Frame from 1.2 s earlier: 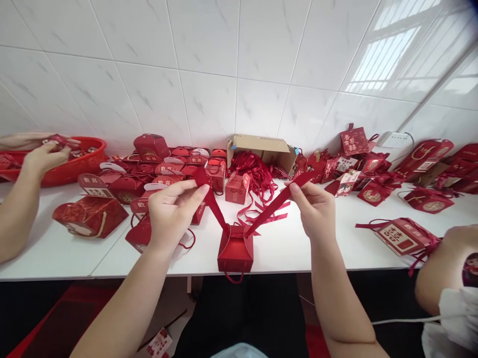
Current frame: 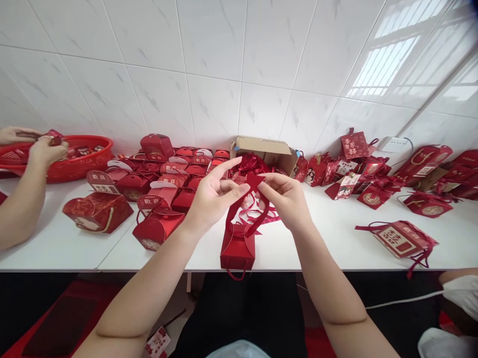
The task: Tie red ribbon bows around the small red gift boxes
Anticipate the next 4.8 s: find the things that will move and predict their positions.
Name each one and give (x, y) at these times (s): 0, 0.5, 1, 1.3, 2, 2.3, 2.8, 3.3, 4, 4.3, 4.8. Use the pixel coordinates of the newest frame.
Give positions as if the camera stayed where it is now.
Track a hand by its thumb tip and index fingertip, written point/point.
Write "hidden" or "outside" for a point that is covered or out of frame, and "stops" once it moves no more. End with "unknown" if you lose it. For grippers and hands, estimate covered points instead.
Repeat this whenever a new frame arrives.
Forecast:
small red gift box: (238, 249) (238, 249) (238, 249) (238, 249) (246, 249) (246, 248) (247, 249) (246, 249) (251, 248) (250, 248) (244, 248)
red satin ribbon: (252, 189) (247, 203) (249, 210) (243, 226) (247, 237) (246, 239) (248, 239) (248, 240) (258, 235) (253, 232) (247, 238)
left hand: (251, 185)/(242, 160) (245, 197)/(248, 177) (241, 197)/(238, 171) (188, 213)/(184, 197) (235, 239)/(231, 233) (235, 239)/(231, 233) (236, 240)/(219, 246) (234, 240)/(218, 248) (248, 232)/(250, 218) (250, 234)/(249, 215) (237, 233)/(230, 242)
right hand: (259, 184)/(254, 184) (259, 198)/(249, 203) (264, 202)/(250, 200) (306, 227)/(301, 226) (262, 235)/(261, 236) (258, 238)/(265, 245) (263, 236)/(271, 249) (267, 238)/(273, 250) (268, 238)/(262, 238) (256, 237)/(250, 230) (253, 234)/(248, 239)

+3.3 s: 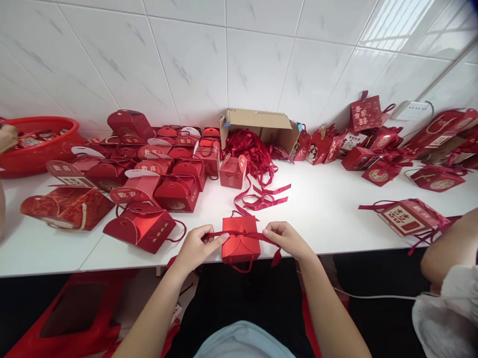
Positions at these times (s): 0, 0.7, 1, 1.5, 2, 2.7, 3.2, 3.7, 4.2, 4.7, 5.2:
red satin ribbon: (241, 234) (251, 230) (246, 227) (240, 232) (235, 226) (237, 226) (237, 231) (238, 227) (243, 223) (241, 231) (241, 239)
left hand: (226, 235)/(207, 244) (241, 226)/(241, 211) (243, 229)/(240, 208) (228, 227)/(221, 236) (229, 226)/(229, 228) (232, 232)/(236, 230) (231, 234)/(232, 235) (232, 230)/(233, 234) (239, 235)/(242, 230) (234, 234)/(239, 234) (234, 234)/(240, 234)
right hand: (262, 231)/(270, 242) (263, 234)/(256, 233) (250, 232)/(243, 225) (246, 229)/(241, 234) (240, 228)/(236, 232) (240, 229)/(239, 231) (241, 232)/(235, 227) (242, 231)/(237, 235) (243, 229)/(238, 232) (251, 229)/(242, 226) (251, 225)/(239, 216)

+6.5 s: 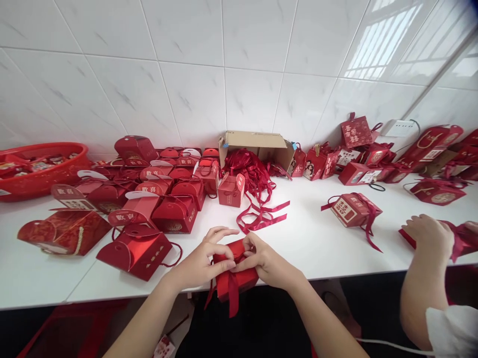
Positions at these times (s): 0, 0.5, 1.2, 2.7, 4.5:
small red gift box: (235, 271) (236, 272) (236, 271) (241, 269) (321, 194)
red satin ribbon: (233, 274) (232, 266) (235, 259) (243, 256) (323, 189)
small red gift box: (135, 252) (135, 252) (135, 252) (135, 252) (162, 261)
red satin ribbon: (241, 219) (241, 219) (241, 219) (241, 219) (245, 232)
left hand: (233, 263)/(229, 270) (235, 253)/(225, 260) (238, 257)/(234, 257) (243, 257)/(237, 262) (147, 267)/(140, 252)
right hand: (245, 261)/(228, 272) (248, 254)/(235, 262) (251, 241)/(252, 244) (254, 238)/(257, 239) (256, 243)/(254, 244)

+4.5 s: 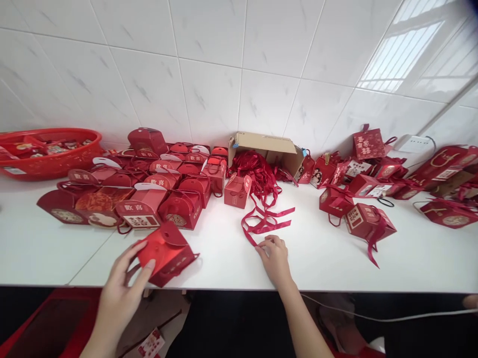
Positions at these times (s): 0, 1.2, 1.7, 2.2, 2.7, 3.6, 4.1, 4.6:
small red gift box: (166, 255) (228, 255) (227, 256) (228, 257) (222, 258) (220, 261) stops
red satin ribbon: (249, 234) (250, 235) (245, 240) (242, 239) (235, 236) (255, 252) (215, 255) (215, 255)
left hand: (152, 258)/(146, 242) (222, 252)/(230, 240) (228, 248)/(233, 245) (226, 249)/(236, 240) (222, 238)/(229, 237) (200, 253)/(201, 245) (198, 256)/(195, 246) (206, 240)/(205, 249)
right hand: (259, 246)/(257, 247) (249, 243)/(253, 243) (240, 245)/(242, 242) (241, 246)/(240, 240) (237, 238)/(231, 227) (282, 235)/(274, 250) (212, 243)/(212, 256) (208, 245)/(208, 256)

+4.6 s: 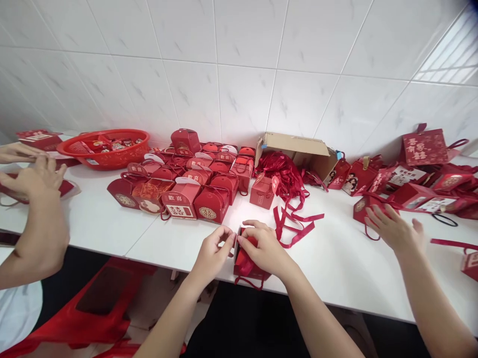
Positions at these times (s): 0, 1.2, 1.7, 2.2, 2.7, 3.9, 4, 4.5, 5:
red satin ribbon: (243, 249) (271, 244) (270, 244) (270, 241) (263, 250) (258, 244) (258, 242) stops
left hand: (237, 233)/(236, 241) (241, 233)/(227, 242) (247, 234)/(232, 242) (246, 231)/(232, 242) (240, 238)/(230, 248) (232, 251)/(233, 237) (234, 250)/(233, 236) (222, 233)/(224, 226) (212, 227)/(212, 225)
right hand: (239, 237)/(238, 247) (290, 246)/(290, 256) (278, 244)/(276, 249) (289, 247)/(282, 249) (282, 257)/(277, 264) (293, 257)/(272, 258) (292, 257)/(271, 256) (305, 248)/(299, 255) (315, 249)/(314, 250)

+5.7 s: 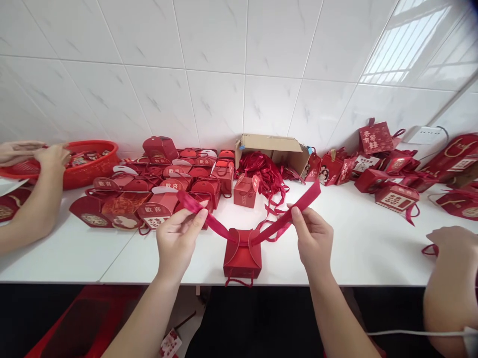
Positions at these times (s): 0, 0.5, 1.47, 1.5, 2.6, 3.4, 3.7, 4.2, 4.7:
red satin ribbon: (254, 240) (251, 239) (252, 240) (252, 241) (250, 212) (245, 216) (243, 247) stops
left hand: (204, 212)/(202, 204) (214, 199)/(215, 190) (218, 188)/(223, 182) (221, 188)/(224, 183) (248, 205)/(241, 186) (217, 209)/(209, 188) (178, 241)/(179, 234) (234, 244)/(229, 236) (236, 247)/(219, 252)
right hand: (291, 211)/(285, 211) (280, 204)/(275, 201) (282, 196)/(277, 193) (281, 196)/(276, 193) (261, 203)/(250, 208) (290, 219)/(281, 220) (318, 253)/(314, 257) (264, 243)/(263, 235) (260, 244)/(269, 255)

